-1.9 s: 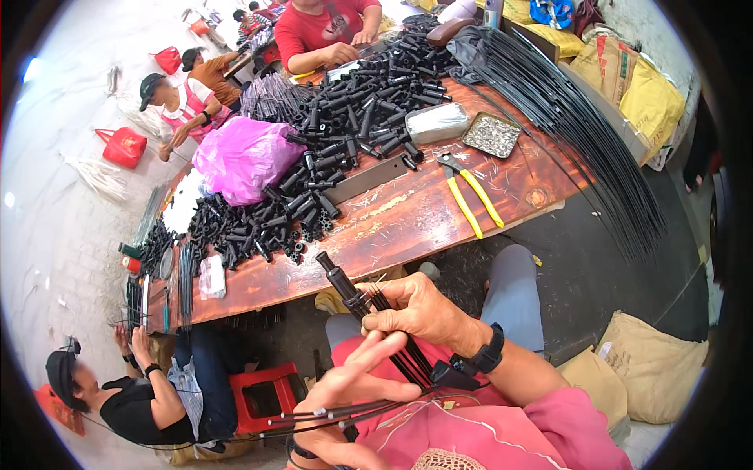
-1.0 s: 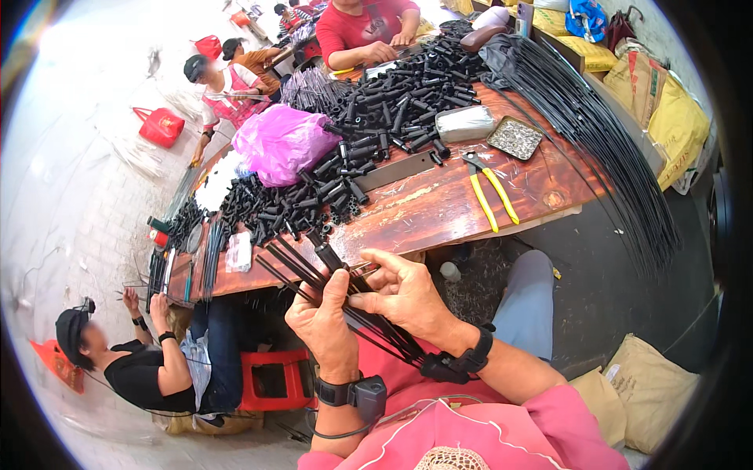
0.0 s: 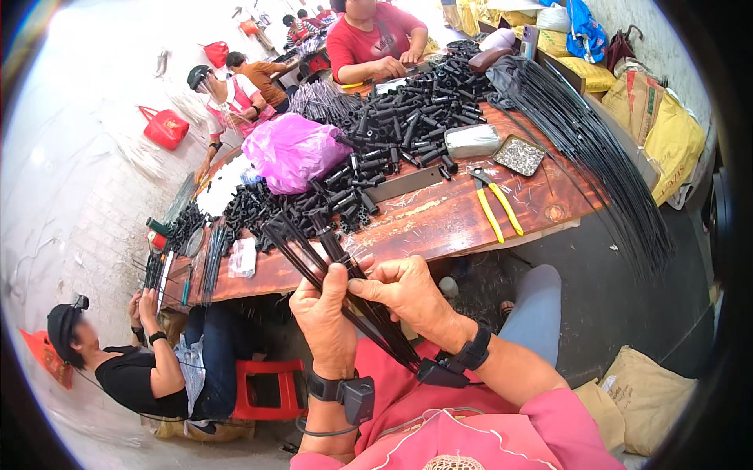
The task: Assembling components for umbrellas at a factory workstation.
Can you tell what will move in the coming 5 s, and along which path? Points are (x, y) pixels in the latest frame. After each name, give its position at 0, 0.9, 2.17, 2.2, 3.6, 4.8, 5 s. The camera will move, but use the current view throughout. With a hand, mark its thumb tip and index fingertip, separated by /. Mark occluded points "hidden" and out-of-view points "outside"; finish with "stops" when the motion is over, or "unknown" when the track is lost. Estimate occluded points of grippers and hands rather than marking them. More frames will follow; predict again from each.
black umbrella rib bundle with runner: (356, 296) (333, 297) (351, 284) (352, 283) (354, 290) (355, 298) (358, 296)
left hand: (331, 263)/(342, 259) (303, 274)/(325, 262) (323, 271)/(346, 261) (324, 271)/(347, 260) (326, 288)/(352, 259) (329, 290)/(370, 266) (330, 286)/(374, 267)
right hand: (352, 282)/(365, 298) (329, 294)/(342, 295) (351, 290)/(360, 286) (352, 289)/(361, 287) (363, 302)/(364, 282) (379, 281)/(377, 301) (381, 294)/(375, 309)

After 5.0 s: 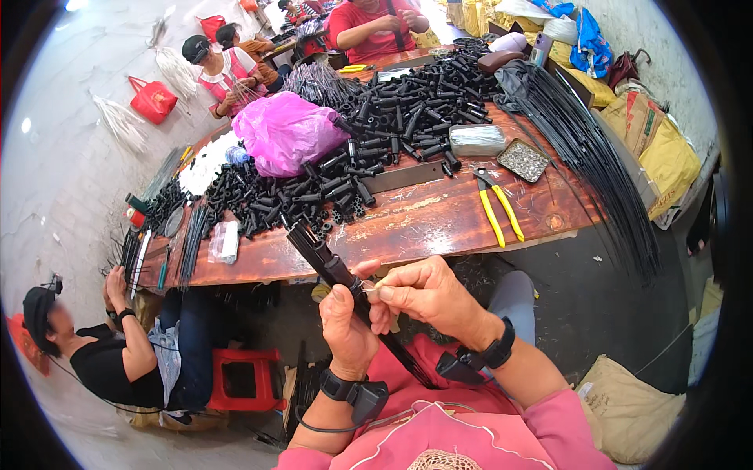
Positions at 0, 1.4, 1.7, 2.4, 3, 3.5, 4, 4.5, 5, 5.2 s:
black umbrella rib bundle with runner: (358, 296) (364, 294) (364, 296) (375, 304) (378, 303) (376, 306) (382, 315) (378, 314) (376, 309) (365, 308)
yellow-handled end-cutting pliers: (494, 200) (445, 295) (420, 292) (446, 314) (445, 289) (445, 289) (449, 321) (444, 304) (437, 293) (434, 285)
left hand: (329, 284)/(374, 265) (315, 267)/(394, 261) (317, 269)/(397, 268) (415, 312)/(413, 286) (423, 312)/(411, 279) (420, 320)/(410, 283) (419, 342)/(416, 302) (318, 288)/(418, 284) (320, 283)/(406, 279) (309, 301)/(386, 262)
right hand: (383, 295)/(376, 311) (439, 314)/(428, 270) (435, 301)/(417, 256) (458, 355)/(446, 328) (455, 309)/(454, 261) (457, 312)/(469, 266) (466, 351)/(471, 319) (474, 306)/(478, 293) (461, 293)/(463, 279) (457, 293)/(455, 277)

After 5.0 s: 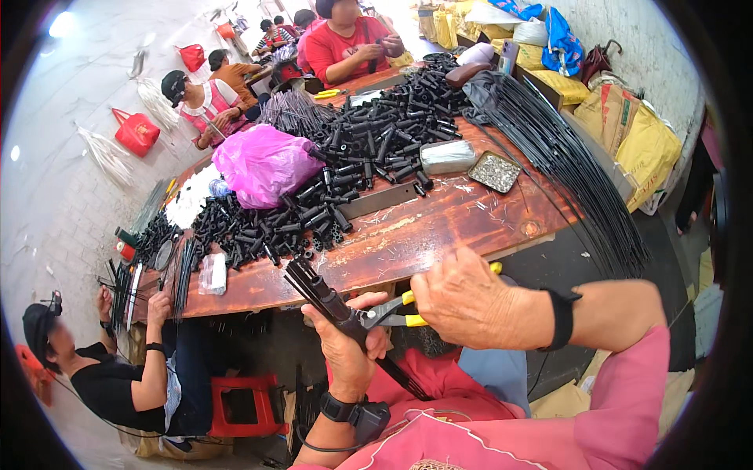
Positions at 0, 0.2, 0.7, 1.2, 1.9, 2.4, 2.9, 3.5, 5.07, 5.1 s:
black umbrella rib bundle with runner: (356, 328) (345, 328) (344, 331) (344, 330) (347, 330) (346, 329) (345, 329) (344, 333) (338, 332) (338, 332)
yellow-handled end-cutting pliers: (412, 309) (412, 301) (402, 286) (401, 286) (402, 289) (405, 285) (404, 291) (404, 307) (391, 316) (390, 318)
left hand: (301, 308)/(383, 298) (292, 325)/(362, 283) (309, 336)/(360, 285) (314, 338)/(366, 286) (316, 335)/(370, 288) (315, 335)/(367, 286) (317, 337)/(372, 291) (307, 337)/(369, 294) (302, 327)/(349, 288) (302, 327)/(348, 288)
right hand: (436, 307)/(436, 294) (435, 307)/(432, 292) (430, 276)/(415, 246) (427, 273)/(408, 237) (428, 273)/(408, 237) (433, 272)/(409, 237) (432, 276)/(409, 240) (415, 295)/(417, 278) (414, 313)/(409, 274) (412, 317)/(409, 279)

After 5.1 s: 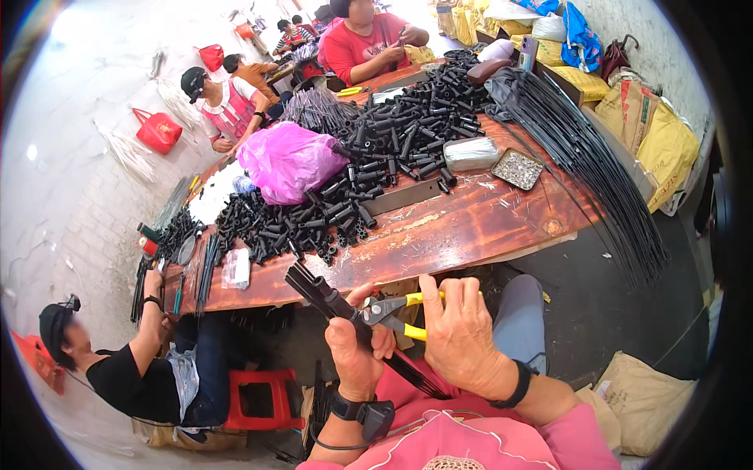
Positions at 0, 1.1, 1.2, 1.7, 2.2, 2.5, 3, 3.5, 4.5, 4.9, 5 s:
black umbrella rib bundle with runner: (359, 328) (361, 323) (361, 323) (362, 323) (371, 330) (372, 333) (372, 331) (376, 323) (372, 319) (366, 317) (366, 318)
yellow-handled end-cutting pliers: (412, 315) (414, 301) (415, 300) (418, 300) (435, 293) (442, 324) (444, 329) (443, 316) (434, 309) (423, 300) (424, 299)
right hand: (433, 315)/(432, 276) (440, 296)/(433, 256) (439, 295)/(432, 255) (444, 288)/(440, 263) (457, 293)/(459, 264) (479, 364)/(461, 331) (470, 360)/(459, 325) (465, 340)/(454, 295) (464, 335)/(448, 300) (451, 312)/(436, 259) (450, 310)/(434, 257)

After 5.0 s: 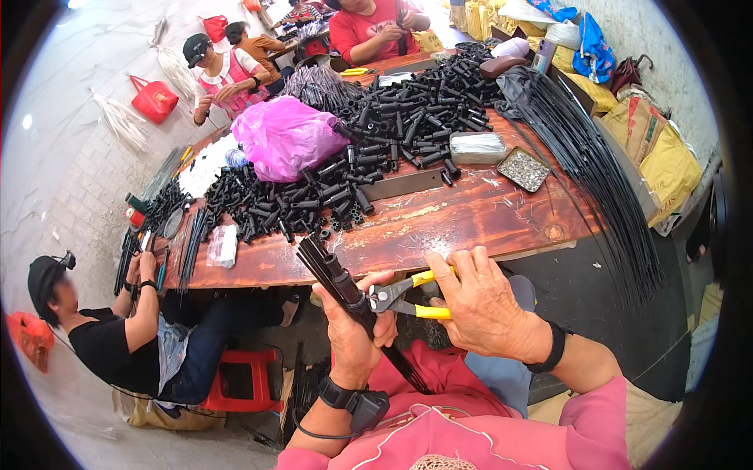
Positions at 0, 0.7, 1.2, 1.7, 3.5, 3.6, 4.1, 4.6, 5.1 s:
yellow-handled end-cutting pliers: (420, 295) (416, 294) (452, 272) (504, 157) (451, 242) (430, 257) (423, 268) (426, 275) (416, 287)
left hand: (309, 286)/(391, 276) (313, 283)/(388, 269) (316, 276)/(381, 258) (314, 277)/(378, 268) (323, 285)/(388, 261) (320, 289)/(386, 263) (320, 287)/(376, 259) (320, 288)/(373, 261) (319, 294)/(368, 268)
right hand: (445, 308)/(435, 253) (431, 288)/(439, 277) (455, 276)/(463, 272) (520, 173)/(523, 168) (425, 280)/(421, 256) (406, 285)/(401, 263) (381, 289)/(375, 279) (380, 291)/(379, 284) (374, 292)/(372, 286)

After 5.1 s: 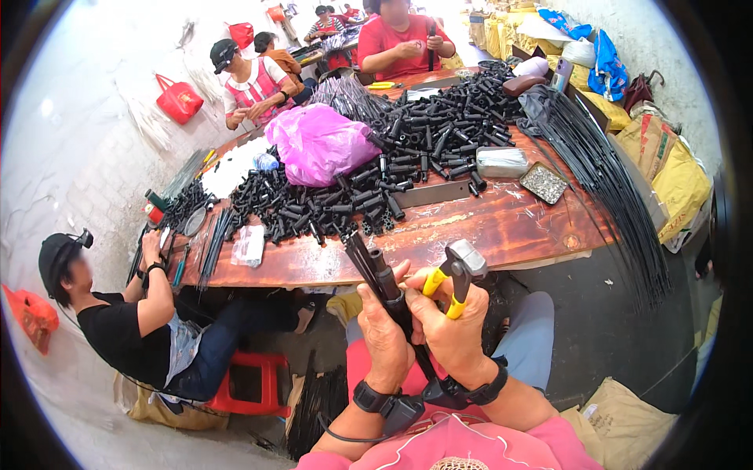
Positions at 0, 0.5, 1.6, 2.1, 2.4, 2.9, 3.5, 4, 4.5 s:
black umbrella rib bundle with runner: (399, 311) (391, 314) (380, 317) stops
yellow-handled end-cutting pliers: (452, 282) (461, 272) (433, 256) (428, 256) (429, 256) (426, 275) (426, 283) (431, 281) (412, 312)
left hand: (358, 287)/(402, 267) (347, 293)/(395, 265) (394, 314)/(395, 271) (393, 313)/(393, 273) (396, 313)/(396, 272) (329, 296)/(385, 262) (331, 294)/(384, 262) (334, 296)/(392, 269) (333, 300)/(396, 268)
right hand: (412, 287)/(411, 280) (410, 296)/(409, 282) (404, 311)/(403, 298) (406, 311)/(394, 293) (405, 313)/(401, 300) (395, 297)/(391, 284) (395, 302)/(387, 286) (397, 300)/(390, 285) (398, 306)/(393, 288)

